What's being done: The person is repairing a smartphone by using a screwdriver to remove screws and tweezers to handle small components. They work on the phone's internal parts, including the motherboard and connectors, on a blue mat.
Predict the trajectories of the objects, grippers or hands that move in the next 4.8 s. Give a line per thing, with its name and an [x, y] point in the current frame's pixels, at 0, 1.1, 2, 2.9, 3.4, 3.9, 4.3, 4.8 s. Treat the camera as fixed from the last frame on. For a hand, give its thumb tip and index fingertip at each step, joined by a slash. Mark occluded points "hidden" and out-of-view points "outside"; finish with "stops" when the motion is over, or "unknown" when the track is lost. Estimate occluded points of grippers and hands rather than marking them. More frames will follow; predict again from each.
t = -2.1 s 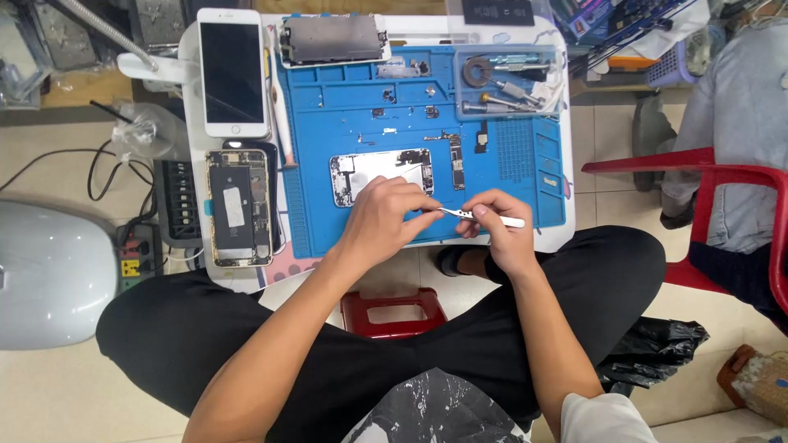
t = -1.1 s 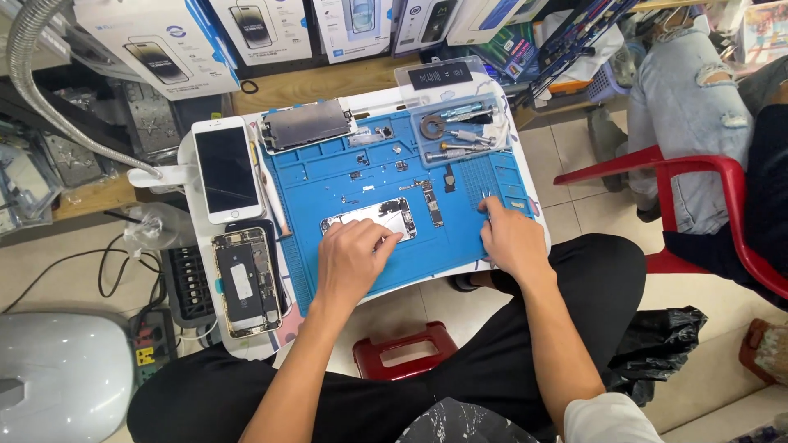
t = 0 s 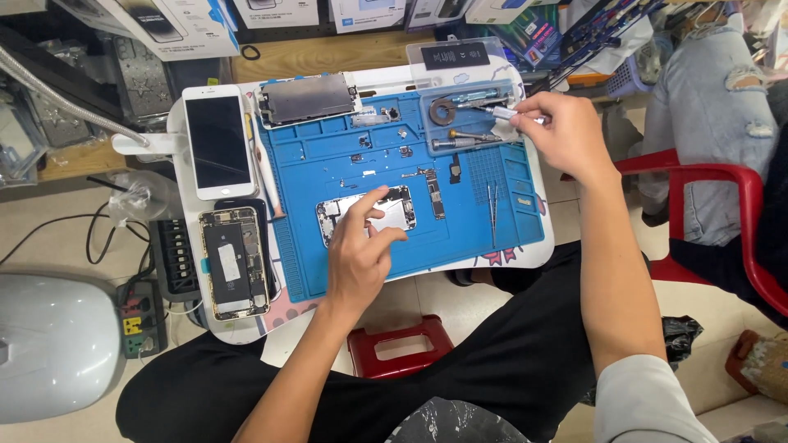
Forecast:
silver precision screwdriver: [507, 114] [613, 178] [501, 174] [453, 204] [444, 193] [439, 196] [439, 196] [438, 202]
left hand: [373, 227]/[401, 236] [376, 259]/[394, 268] [401, 230]/[396, 212] [413, 231]/[409, 218] [405, 228]/[406, 221] stops
right hand: [515, 118]/[516, 114] [650, 156]/[595, 147] [487, 169]/[481, 151] [430, 198]/[432, 203] [426, 198]/[426, 200] [422, 199]/[425, 199] [420, 200]/[423, 198] [419, 203]/[427, 190]

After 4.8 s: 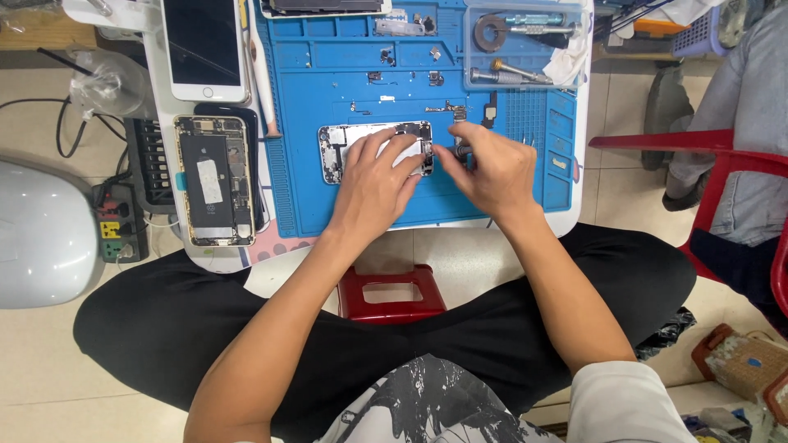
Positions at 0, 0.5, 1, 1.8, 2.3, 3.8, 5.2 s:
silver precision screwdriver: [463, 148] [443, 143] [436, 148] [437, 144] [441, 152] stops
right hand: [439, 145]/[452, 130] [433, 137]/[440, 137] [433, 147]/[443, 152] [440, 135]/[442, 134] [444, 142]/[443, 138] [439, 148]/[442, 138] [442, 143]/[450, 152]

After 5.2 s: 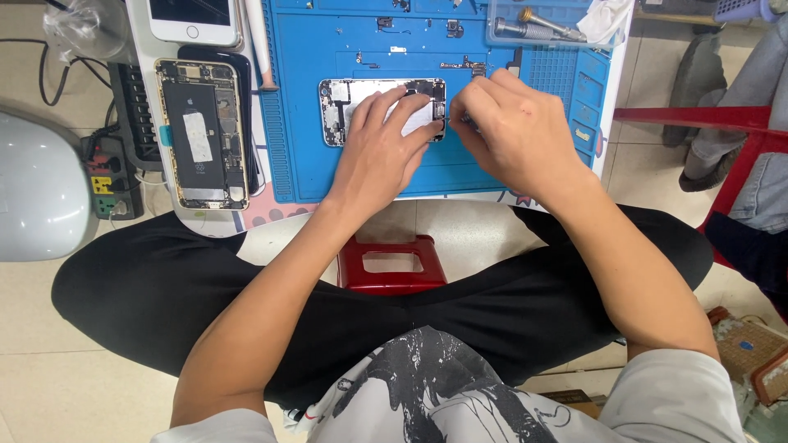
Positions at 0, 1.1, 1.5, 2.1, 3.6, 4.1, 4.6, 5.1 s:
curved metal tweezers: hidden hidden hidden hidden [545, 143] [545, 143] [546, 148] [563, 153]
silver precision screwdriver: [465, 119] [463, 116] [473, 115] [474, 112] outside outside [569, 6] [569, 6]
right hand: [463, 105]/[471, 116] [486, 115]/[474, 102] [464, 114]/[464, 88] [477, 116]/[476, 108] [592, 2]/outside [580, 10]/outside [551, 124]/[553, 103] [580, 136]/[565, 123]

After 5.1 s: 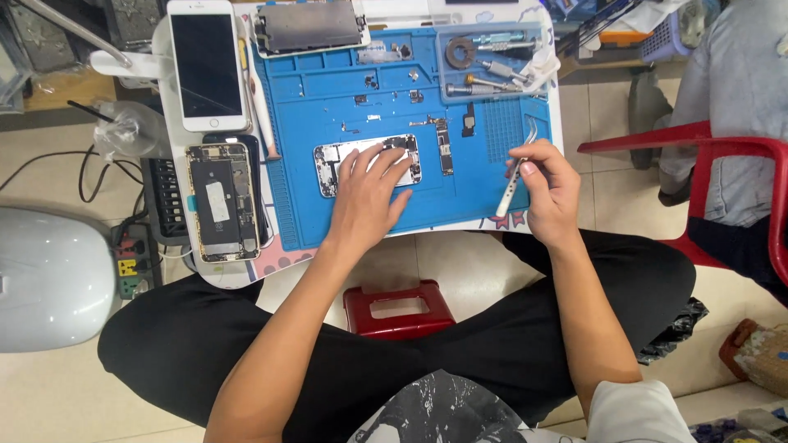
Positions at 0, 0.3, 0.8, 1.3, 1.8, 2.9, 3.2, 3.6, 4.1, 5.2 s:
curved metal tweezers: [515, 176] [470, 189] [454, 176] [450, 176] [447, 175] [443, 176] [442, 175] [445, 173] [439, 169] [436, 174]
right hand: [524, 161]/[511, 153] [452, 178]/[457, 164] [431, 166]/[430, 167] [428, 167]/[424, 169] [429, 169]/[423, 169] [425, 170]/[425, 171] [424, 169]/[423, 169] [426, 168]/[425, 171] [423, 162]/[426, 170] [422, 168]/[425, 173]

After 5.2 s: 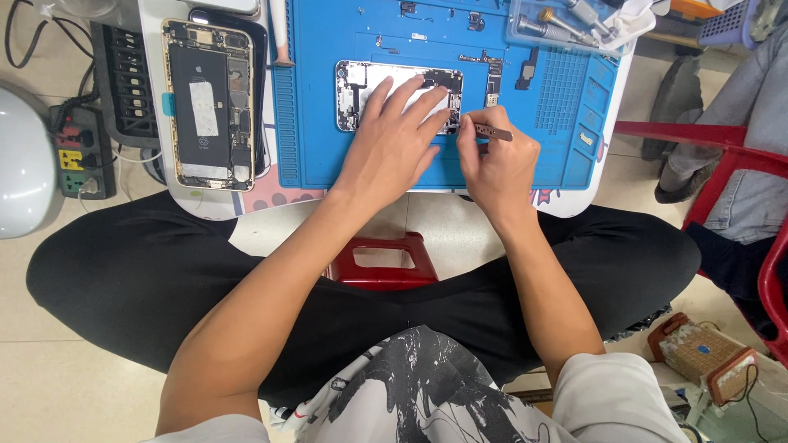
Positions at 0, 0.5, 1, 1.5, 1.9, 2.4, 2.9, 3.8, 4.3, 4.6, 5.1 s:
curved metal tweezers: [483, 129] [478, 128] [479, 126] [476, 125] [482, 124] [529, 112] [516, 108] [497, 93] stops
right hand: [468, 118]/[469, 125] [466, 117]/[468, 125] [467, 116]/[469, 123] [465, 115]/[469, 123] [469, 116]/[472, 124] [502, 103]/[497, 102] [497, 95]/[489, 91] [479, 88]/[473, 95] stops

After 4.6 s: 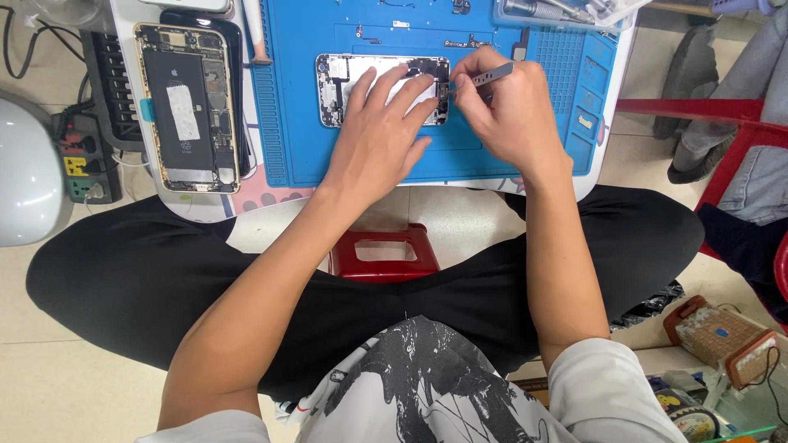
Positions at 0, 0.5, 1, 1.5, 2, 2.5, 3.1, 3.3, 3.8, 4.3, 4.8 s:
right hand: [464, 78]/[459, 85] [462, 78]/[458, 83] [462, 78]/[457, 83] [461, 78]/[457, 81] [460, 80]/[456, 81] [460, 78]/[456, 83] [460, 84]/[451, 87] [459, 85]/[451, 88] [461, 79]/[454, 85] [462, 78]/[455, 85] [469, 62]/[466, 80]

